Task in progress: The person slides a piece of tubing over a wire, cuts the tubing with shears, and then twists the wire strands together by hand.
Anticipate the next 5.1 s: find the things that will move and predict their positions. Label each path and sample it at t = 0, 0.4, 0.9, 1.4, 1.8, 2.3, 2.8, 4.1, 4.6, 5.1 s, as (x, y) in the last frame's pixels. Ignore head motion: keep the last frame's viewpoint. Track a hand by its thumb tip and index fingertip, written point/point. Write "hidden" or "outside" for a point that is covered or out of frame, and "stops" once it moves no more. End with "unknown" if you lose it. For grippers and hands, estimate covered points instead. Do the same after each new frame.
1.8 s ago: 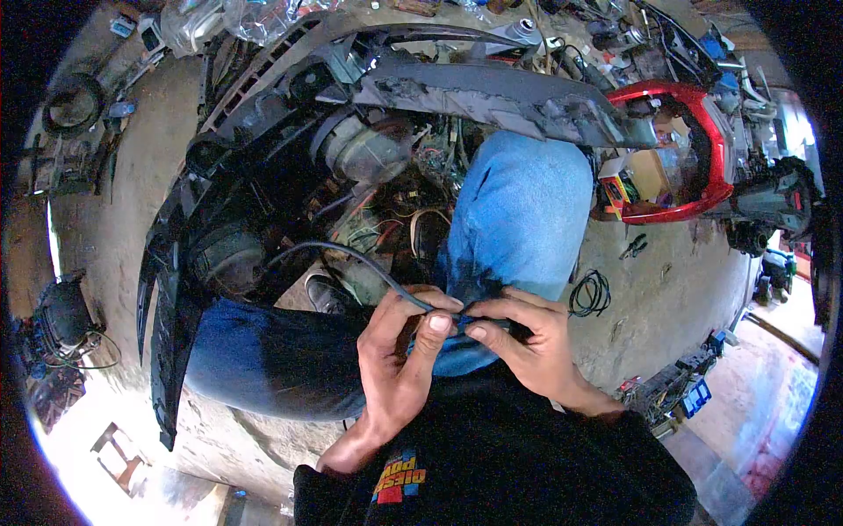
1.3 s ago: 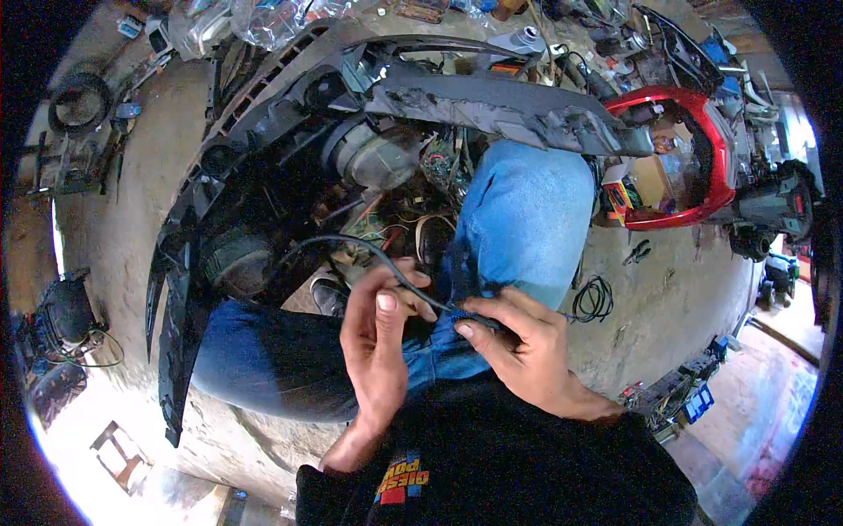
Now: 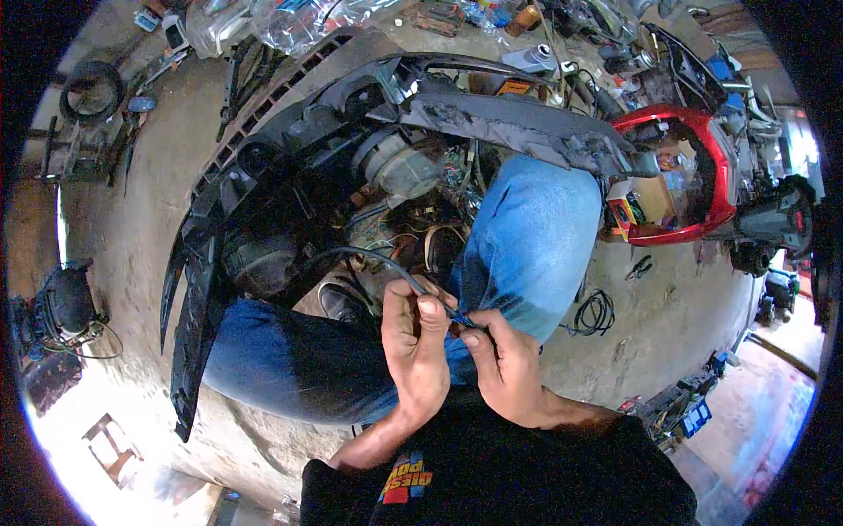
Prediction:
black sheathed cable: (382, 259) (392, 264) (389, 271) (385, 272) (381, 263) (380, 274) (380, 278) (345, 267) stops
short blue-black ribbed tubing: (462, 320) (470, 320) (468, 323) (467, 321) (464, 325) (465, 327) (465, 328) (482, 323) (486, 314) (491, 306)
left hand: (429, 300)/(430, 291) (431, 298)/(427, 284) (435, 306)/(425, 291) (436, 308)/(431, 293) (430, 307)/(436, 302) (439, 312)/(442, 306) (436, 314)/(438, 302) (448, 341)/(457, 307) (458, 328)/(461, 303) (450, 323)/(450, 304)
right hand: (464, 337)/(467, 321) (480, 339)/(483, 319) (476, 342)/(476, 324) (475, 340)/(477, 321) (480, 343)/(481, 332) (478, 343)/(479, 334) (477, 342)/(480, 331) (499, 339)/(501, 317) (504, 333)/(503, 310) (509, 322)/(504, 293)

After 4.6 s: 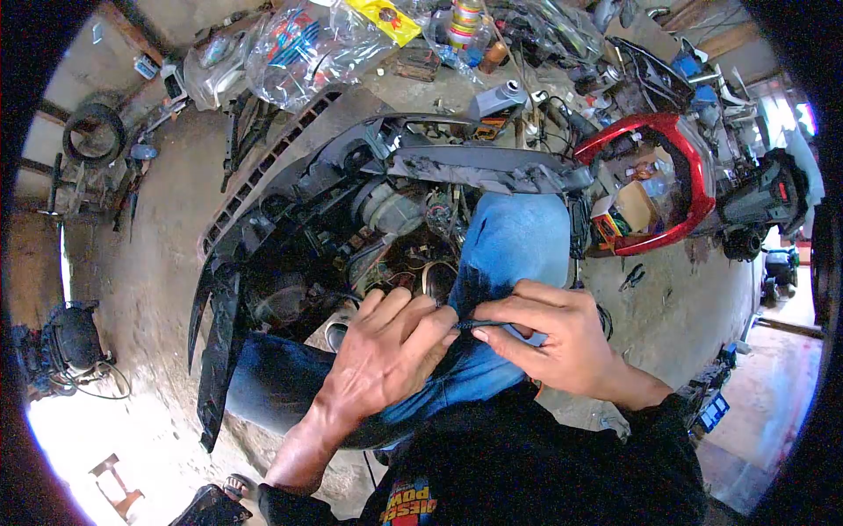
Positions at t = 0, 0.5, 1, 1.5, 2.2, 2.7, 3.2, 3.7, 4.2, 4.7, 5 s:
short blue-black ribbed tubing: (472, 323) (475, 317) (468, 323) (468, 323) (466, 324) (465, 327) (467, 323) (464, 325) (468, 319) (451, 316) (449, 316)
left hand: (450, 340)/(450, 316) (443, 337)/(440, 319) (444, 338)/(440, 322) (444, 338)/(442, 320) (444, 339)/(441, 321) (442, 341)/(443, 321) (442, 339)/(441, 320) (444, 341)/(442, 320) (433, 332)/(431, 316) (434, 326)/(428, 315) (430, 323)/(426, 315)
right hand: (488, 337)/(485, 317) (490, 327)/(483, 302) (492, 335)/(484, 309) (495, 331)/(489, 308) (492, 336)/(485, 312) (489, 338)/(478, 312) (492, 334)/(487, 310) (484, 336)/(479, 310) (493, 333)/(483, 309) (467, 328)/(460, 304) (466, 326)/(458, 304)

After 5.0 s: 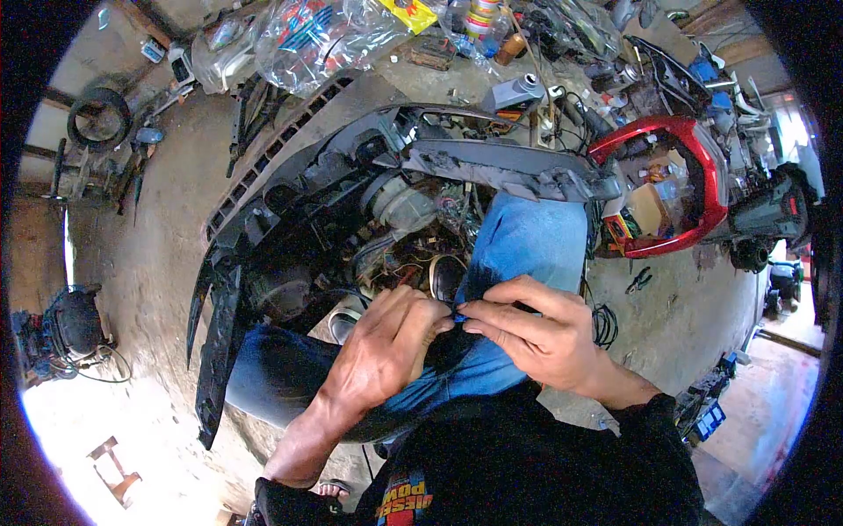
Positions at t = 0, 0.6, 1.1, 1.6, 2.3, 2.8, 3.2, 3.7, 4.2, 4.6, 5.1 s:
black sheathed cable: (353, 292) (352, 298) (430, 330) (376, 301) (370, 298) (369, 294) (385, 303) (422, 327) (404, 318) (402, 310) (409, 299)
short blue-black ribbed tubing: (460, 318) (469, 323) (501, 313) (531, 302) (494, 322) (519, 312) hidden hidden hidden hidden hidden
orange-handled shears: (541, 380) (541, 380) (541, 380) (541, 380) (541, 380) (541, 380) (541, 380) (541, 380) (541, 380) (541, 374) (552, 394)
left hand: (440, 325)/(436, 317) (454, 337)/(452, 319) (457, 342)/(441, 303) (474, 341)/(466, 333) (478, 341)/(473, 304) (475, 337)/(478, 299) (453, 383)/(406, 357) (440, 340)/(444, 310) (457, 372)/(458, 354) (457, 368)/(467, 355) (456, 363)/(467, 337)
right hand: (477, 330)/(471, 308) (481, 340)/(484, 318) (511, 331)/(519, 311) (535, 318)/(518, 299) (501, 336)/(490, 309) (521, 329)/(511, 310) (513, 450)/(479, 387) (610, 298)/(597, 290) (529, 374)/(538, 363) (537, 375)/(535, 381) (556, 391)/(556, 386)

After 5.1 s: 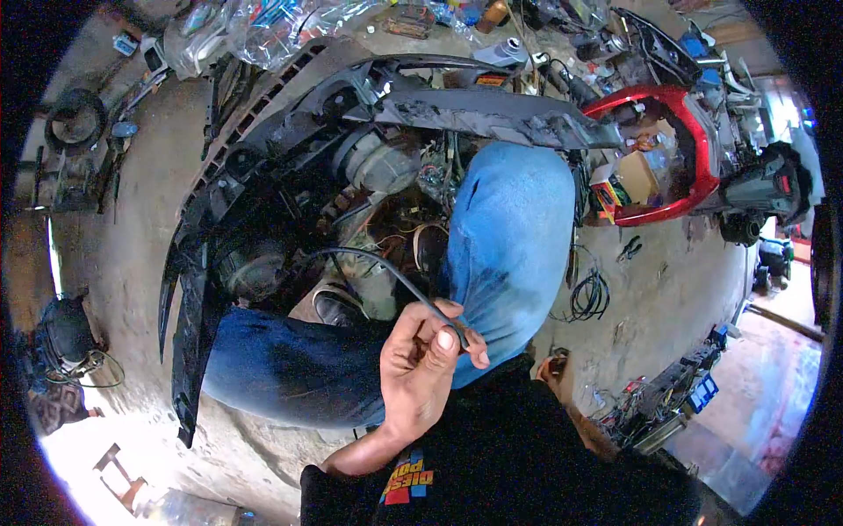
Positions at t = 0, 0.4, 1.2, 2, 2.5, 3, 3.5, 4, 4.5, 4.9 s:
orange-handled shears: (547, 366) (650, 410) (545, 335) (527, 332) (533, 325) (524, 318) (562, 308) hidden hidden hidden
left hand: (443, 336)/(454, 307) (447, 328)/(454, 315) (449, 328)/(443, 319) (446, 330)/(442, 319) (460, 336)/(446, 327) (455, 333)/(449, 327) (437, 337)/(446, 329) (452, 335)/(464, 332) (449, 346)/(453, 346) (445, 344)/(438, 351)
right hand: (550, 363)/(549, 357) (532, 397)/(557, 314) (504, 390)/(510, 324) (506, 391)/(504, 327) (506, 386)/(500, 324) (500, 379)/(498, 321) (545, 332)/(556, 292) (526, 349)/(531, 341) (500, 368)/(498, 345) (467, 353)/(468, 338)

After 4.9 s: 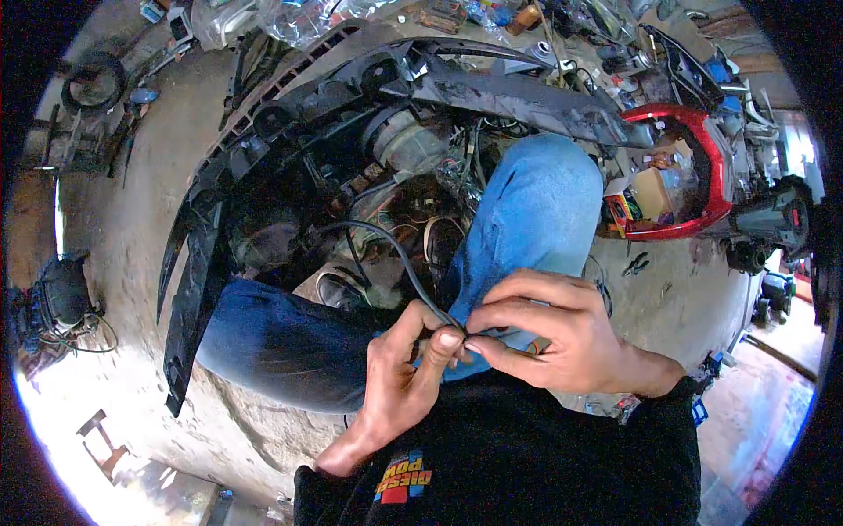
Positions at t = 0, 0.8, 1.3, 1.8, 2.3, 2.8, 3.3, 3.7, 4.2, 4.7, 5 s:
left hand: (458, 331)/(448, 339) (452, 326)/(445, 339) (453, 338)/(444, 341) (453, 354)/(440, 343) (439, 351)/(431, 340) (438, 362)/(429, 362) (438, 359)/(436, 364) (436, 364)/(431, 364) (428, 364)/(415, 367) (427, 364)/(414, 367) (426, 363)/(406, 361)
right hand: (481, 343)/(483, 327) (475, 347)/(477, 331) (472, 349)/(472, 331) (467, 353)/(468, 328) (452, 347)/(457, 324) (470, 362)/(463, 339) (463, 349)/(463, 337) (459, 351)/(457, 334) (446, 360)/(441, 343) (450, 374)/(451, 341) (455, 359)/(460, 342)

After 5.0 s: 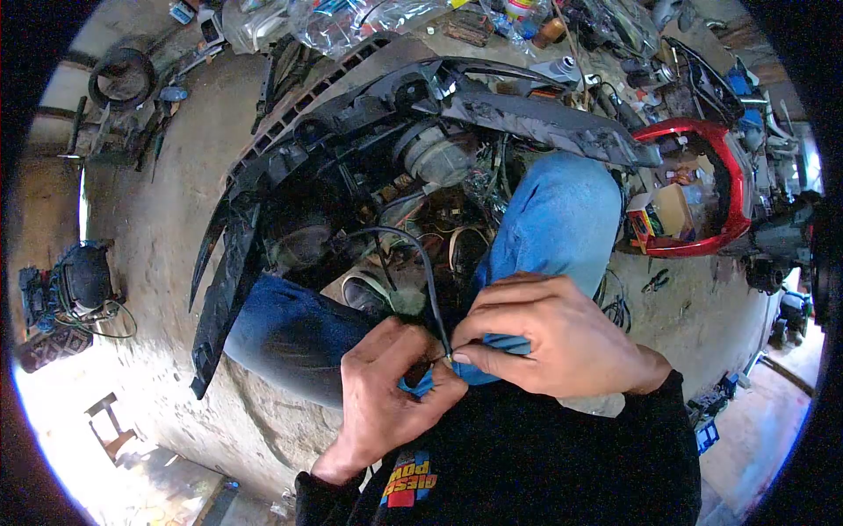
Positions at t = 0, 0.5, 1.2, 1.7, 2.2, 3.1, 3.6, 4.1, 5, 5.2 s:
left hand: (444, 364)/(425, 360) (440, 363)/(427, 359) (438, 359)/(427, 349) (438, 368)/(429, 356) (438, 360)/(416, 340) (429, 356)/(410, 347) (454, 351)/(431, 331) (440, 349)/(428, 328) (432, 343)/(425, 341) (425, 341)/(415, 332)
right hand: (471, 360)/(476, 345) (463, 362)/(464, 344) (463, 364)/(469, 339) (464, 384)/(471, 347) (458, 359)/(458, 346) (447, 347)/(445, 329) (461, 346)/(460, 328) (458, 339)/(448, 333) (461, 329)/(459, 301) (454, 376)/(450, 348)

